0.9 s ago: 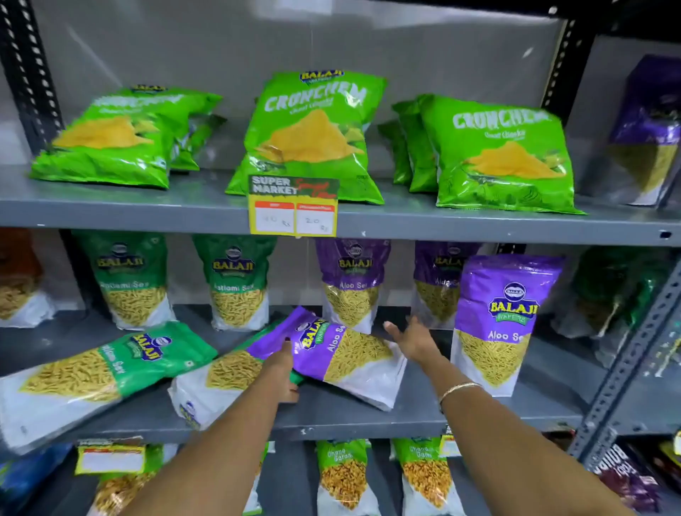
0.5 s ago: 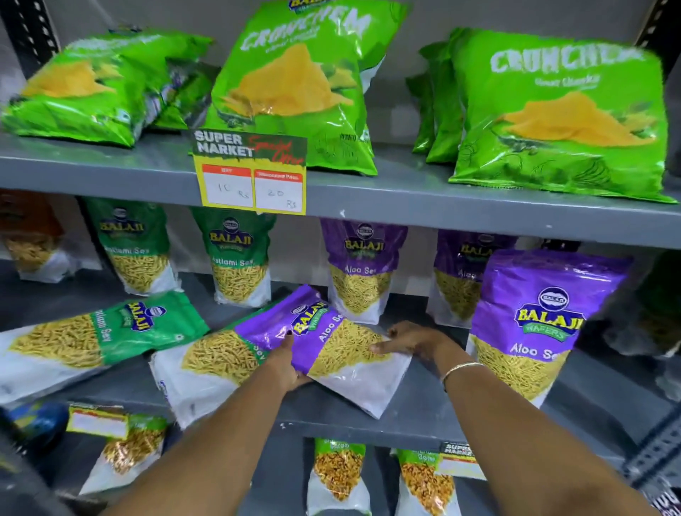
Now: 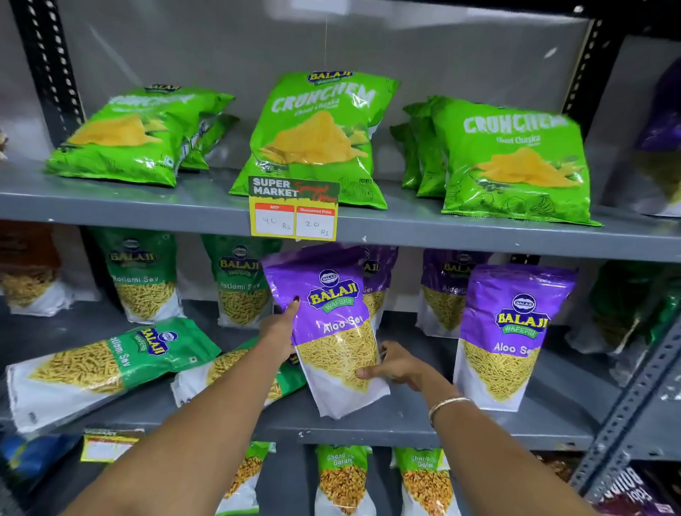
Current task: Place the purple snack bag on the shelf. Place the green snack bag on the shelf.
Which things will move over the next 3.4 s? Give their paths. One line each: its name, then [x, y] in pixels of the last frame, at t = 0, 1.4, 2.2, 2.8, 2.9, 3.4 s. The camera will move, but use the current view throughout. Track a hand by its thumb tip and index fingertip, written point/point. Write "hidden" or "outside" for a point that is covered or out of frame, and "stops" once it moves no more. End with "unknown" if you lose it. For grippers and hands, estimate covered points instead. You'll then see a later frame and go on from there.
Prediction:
purple Aloo Sev snack bag: [332, 330] [379, 328] stops
green Ratlami Sev snack bag: [218, 372] [254, 376] [238, 338] [256, 320] [254, 320] [256, 325]
left hand: [300, 297]/[298, 311] [208, 357]/[195, 365] [195, 381]/[194, 373] [216, 388]/[220, 358] [216, 389]/[221, 358] [218, 393]/[220, 363]
right hand: [365, 377]/[370, 361] [308, 392]/[325, 402] [225, 382]/[235, 380] [245, 375]/[278, 343] [246, 376]/[277, 344] [246, 380]/[277, 351]

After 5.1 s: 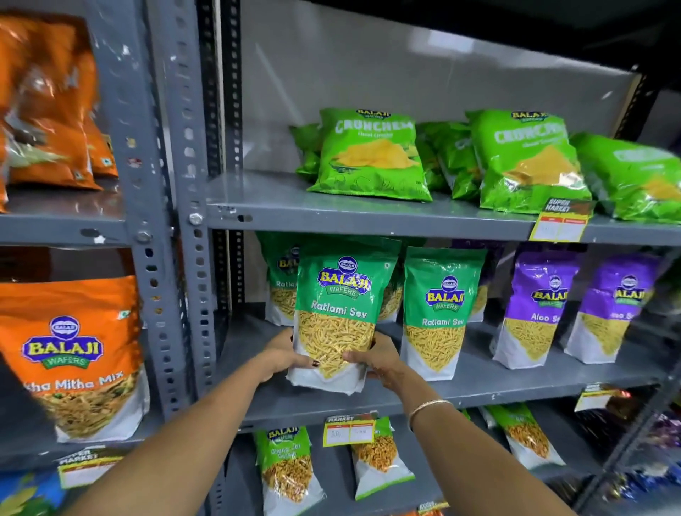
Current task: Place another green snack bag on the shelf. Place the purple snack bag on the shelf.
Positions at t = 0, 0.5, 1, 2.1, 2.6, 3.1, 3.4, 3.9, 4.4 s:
green Ratlami Sev snack bag: [439, 313] [439, 313] [439, 313] [439, 313] [427, 313] [419, 314] stops
green Ratlami Sev snack bag: [338, 314] [322, 318] [316, 326] [274, 334] stops
left hand: [315, 369]/[304, 342] [308, 372]/[293, 347] [302, 383]/[284, 362] [413, 364]/[384, 346] [411, 366]/[386, 358] [404, 378]/[378, 370] [462, 364]/[447, 369] [528, 347]/[510, 343] [515, 349]/[504, 345]
right hand: [340, 357]/[349, 344] [329, 363]/[341, 338] [325, 377]/[335, 354] [444, 366]/[464, 347] [429, 369]/[434, 349] [437, 368]/[447, 345] [513, 357]/[524, 353] [537, 356]/[539, 340] [532, 359]/[542, 345]

